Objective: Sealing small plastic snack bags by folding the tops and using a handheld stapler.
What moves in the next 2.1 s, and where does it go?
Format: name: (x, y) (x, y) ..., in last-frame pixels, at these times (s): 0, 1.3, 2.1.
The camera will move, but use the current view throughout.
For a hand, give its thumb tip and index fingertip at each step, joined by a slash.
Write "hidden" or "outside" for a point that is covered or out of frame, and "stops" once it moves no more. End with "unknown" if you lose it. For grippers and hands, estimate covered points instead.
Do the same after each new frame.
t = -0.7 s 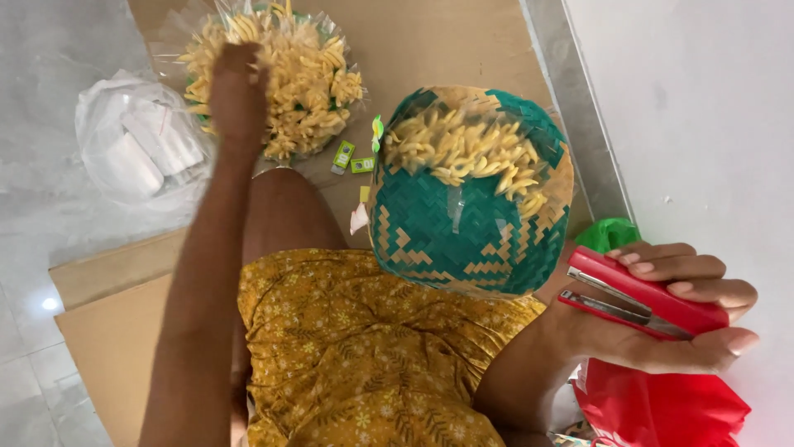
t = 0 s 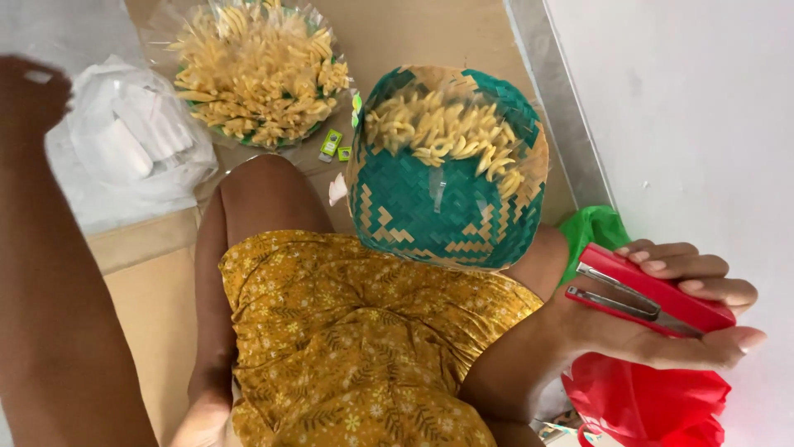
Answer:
red handheld stapler: (649, 294) (597, 241) (530, 184)
small clear bag of yellow snacks: hidden (411, 169) (437, 214)
left hand: (67, 73)/(67, 70) (403, 163)/(393, 155) (438, 210)/(447, 203)
right hand: (748, 367)/(701, 290) (643, 231)/(627, 210) (572, 189)/(556, 158)

